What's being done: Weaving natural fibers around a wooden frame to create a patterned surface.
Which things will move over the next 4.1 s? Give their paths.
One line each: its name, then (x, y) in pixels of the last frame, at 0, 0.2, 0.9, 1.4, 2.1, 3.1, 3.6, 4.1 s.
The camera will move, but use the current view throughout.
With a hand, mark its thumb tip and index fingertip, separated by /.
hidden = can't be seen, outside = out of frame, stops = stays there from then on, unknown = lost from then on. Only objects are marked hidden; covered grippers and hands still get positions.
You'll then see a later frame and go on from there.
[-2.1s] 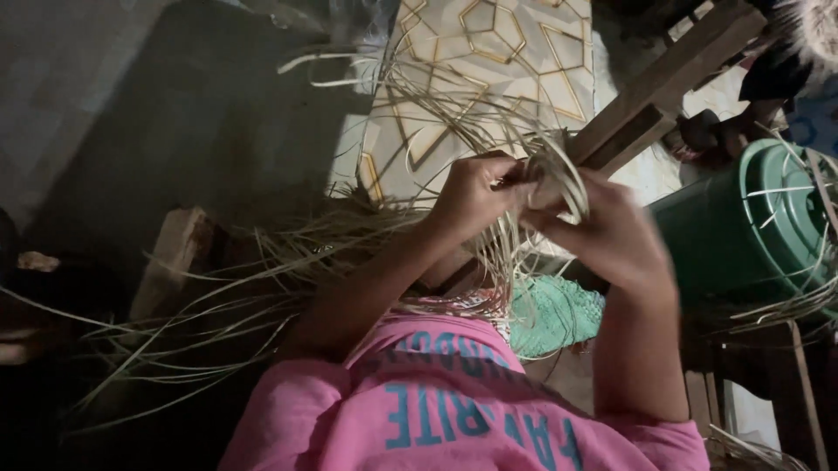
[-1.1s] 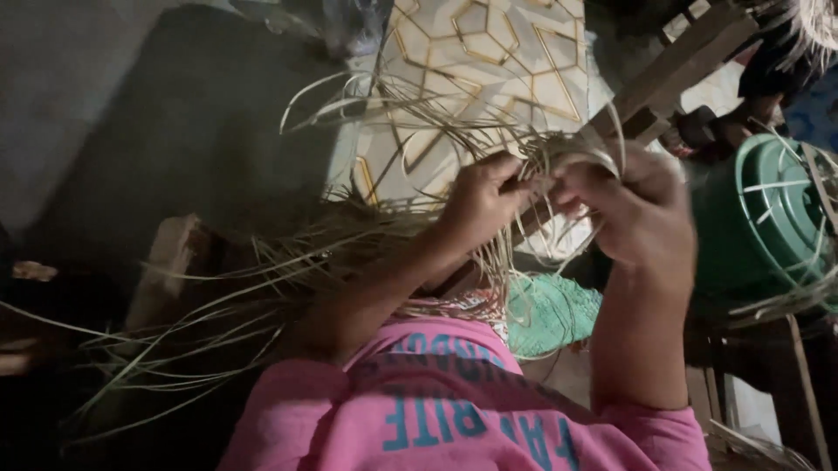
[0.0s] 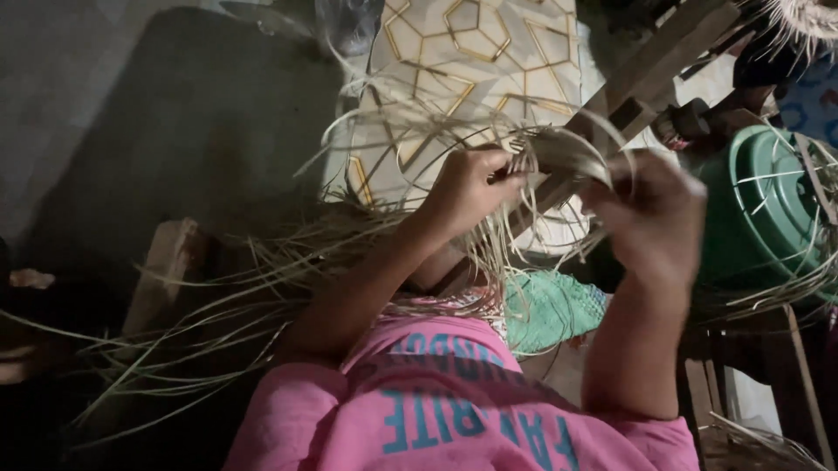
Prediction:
woven bunch of pale fiber strips: (504, 199) (500, 205) (505, 202) (505, 204) (497, 201) (497, 196) (507, 180) (493, 177)
left hand: (524, 184)/(512, 180) (520, 186)/(509, 181) (519, 176)/(513, 175) (521, 178)/(514, 178) (527, 183)/(519, 178) (543, 166)/(520, 180) outside unknown
right hand: (588, 189)/(601, 172) (532, 200)/(540, 187) (531, 166)/(552, 161) (537, 161)/(546, 155) (581, 187)/(584, 167) (536, 117)/(551, 129) (794, 40)/outside (631, 196)/(635, 160)

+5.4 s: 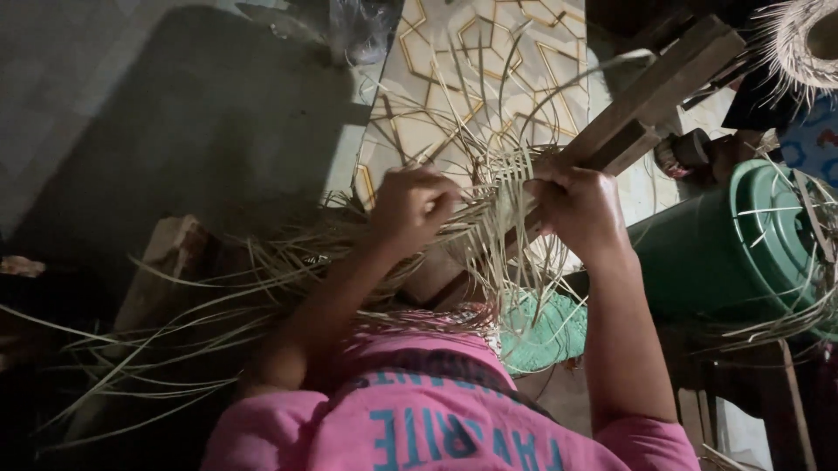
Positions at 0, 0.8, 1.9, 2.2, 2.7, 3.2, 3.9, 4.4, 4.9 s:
woven bunch of pale fiber strips: (495, 203) (495, 217) (495, 221) (496, 221) (498, 217) (497, 210) (503, 217) (502, 218) (505, 204)
left hand: (447, 191)/(450, 200) (526, 173)/(525, 163) (510, 155)/(510, 170) (516, 156)/(508, 175) (490, 173)/(492, 168) (145, 134)/(149, 144) (531, 188)/(506, 191) (536, 191)/(519, 193) (550, 158)/(537, 161)
right hand: (536, 188)/(524, 187) (537, 191)/(523, 188) (539, 197)/(535, 179) (538, 192)/(534, 183) (541, 189)/(535, 188) (545, 191)/(538, 182) (569, 197)/(557, 191) (541, 207)/(544, 208) (580, 199)/(578, 175)

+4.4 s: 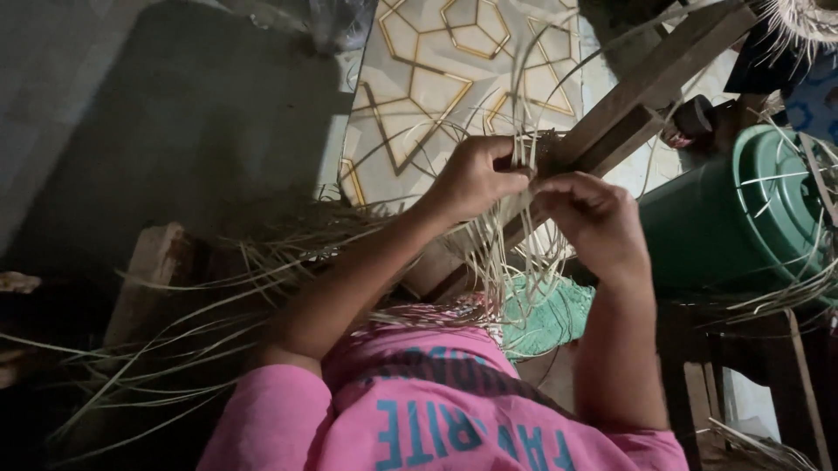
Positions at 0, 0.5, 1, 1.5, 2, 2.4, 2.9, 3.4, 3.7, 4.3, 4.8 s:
woven bunch of pale fiber strips: (498, 207) (501, 192) (493, 187) (488, 188) (489, 195) (490, 200) (492, 204) (491, 212) (486, 207) (489, 207) (494, 213)
left hand: (532, 178)/(514, 181) (546, 143)/(532, 146) outside (397, 49)/(409, 87) (487, 177)/(485, 173) (491, 186)/(491, 178) (490, 188)/(495, 179) (498, 188)/(501, 184) (492, 185)/(498, 178) (502, 191)/(504, 184) (507, 198)/(505, 182)
right hand: (538, 193)/(540, 195) (577, 185)/(574, 159) (833, 6)/outside (578, 166)/(571, 140) (529, 170)/(522, 162) (532, 170)/(525, 173) (526, 173)/(531, 161) (501, 153)/(499, 149) (522, 165)/(520, 168) (557, 223)/(561, 215) (520, 173)/(525, 184)

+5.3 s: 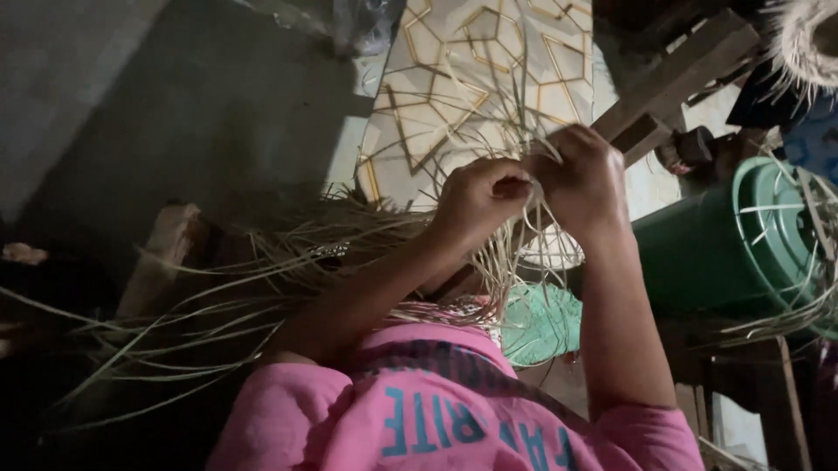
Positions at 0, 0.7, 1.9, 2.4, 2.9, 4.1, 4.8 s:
left hand: (525, 189)/(524, 177) (522, 187)/(525, 181) (535, 190)/(526, 190) (526, 185)/(525, 182) (529, 180)/(527, 181) (541, 175)/(524, 182) (533, 174)/(523, 185)
right hand: (534, 163)/(538, 159) (536, 196)/(550, 206) (540, 178)/(549, 177) (537, 219)/(547, 199) (550, 192)/(545, 193) (542, 168)/(552, 157) (555, 222)/(556, 217)

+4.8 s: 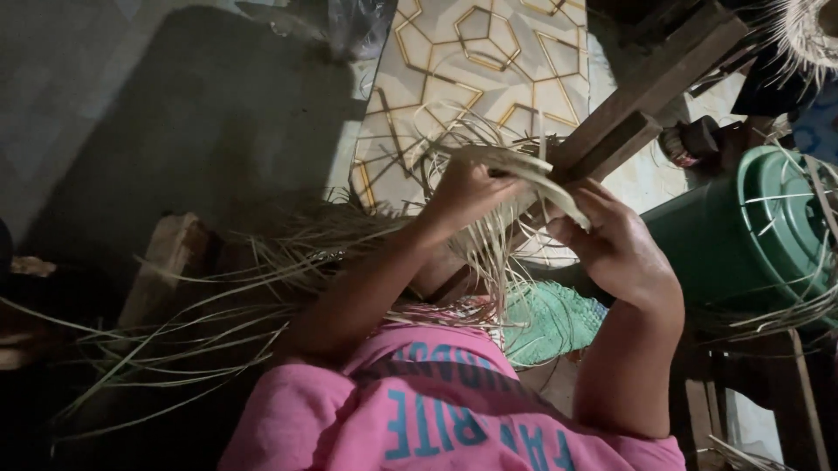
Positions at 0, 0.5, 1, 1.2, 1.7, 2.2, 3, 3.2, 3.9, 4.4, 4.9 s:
woven bunch of pale fiber strips: (500, 209) (504, 208) (509, 222) (520, 209) (530, 202) (497, 186) (501, 207) (503, 207) (504, 199) (508, 209) (510, 214)
left hand: (526, 176)/(517, 187) (539, 178)/(509, 169) (556, 172)/(547, 183) (659, 50)/(646, 59) outside outside (531, 190)/(512, 184) (531, 189)/(513, 178) (480, 175)/(476, 178) (544, 152)/(535, 142) (596, 124)/(583, 133)
right hand: (549, 224)/(550, 219) (539, 170)/(546, 166) (588, 114)/(597, 78) (698, 95)/(751, 39) outside (633, 227)/(625, 206) (575, 198)/(566, 179) (556, 193)/(546, 181) (537, 174)/(532, 168) (542, 176)/(534, 175) (552, 181)/(545, 173)

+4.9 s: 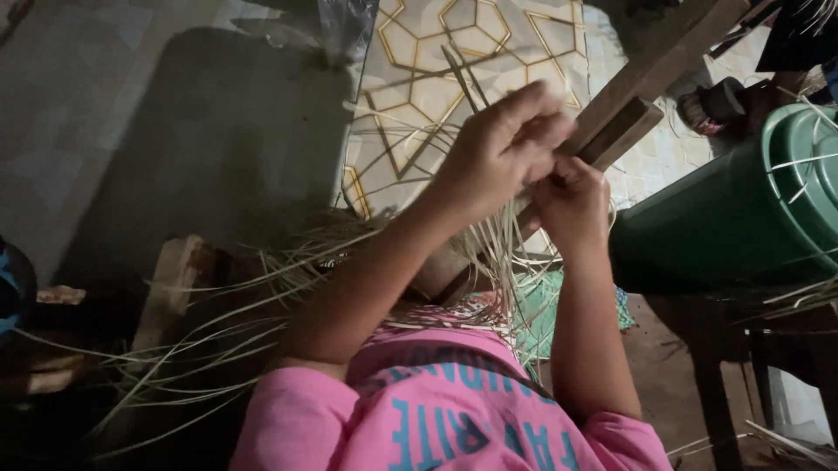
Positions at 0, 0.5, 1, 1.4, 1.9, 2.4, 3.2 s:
woven bunch of pale fiber strips: (498, 220) (501, 208) (506, 210) (504, 200) (500, 203) (506, 208) (508, 212)
left hand: (563, 128)/(551, 138) (499, 148)/(507, 155) (498, 171)/(494, 180) (376, 119)/(371, 118) (348, 149)/(327, 113) (528, 178)/(528, 172) (531, 180)/(516, 188)
right hand: (537, 184)/(530, 176) (533, 182)/(533, 174) (542, 179)/(541, 187) (550, 184)/(539, 179) (543, 181)/(546, 175) (556, 180)/(548, 175) (546, 201)/(544, 216)

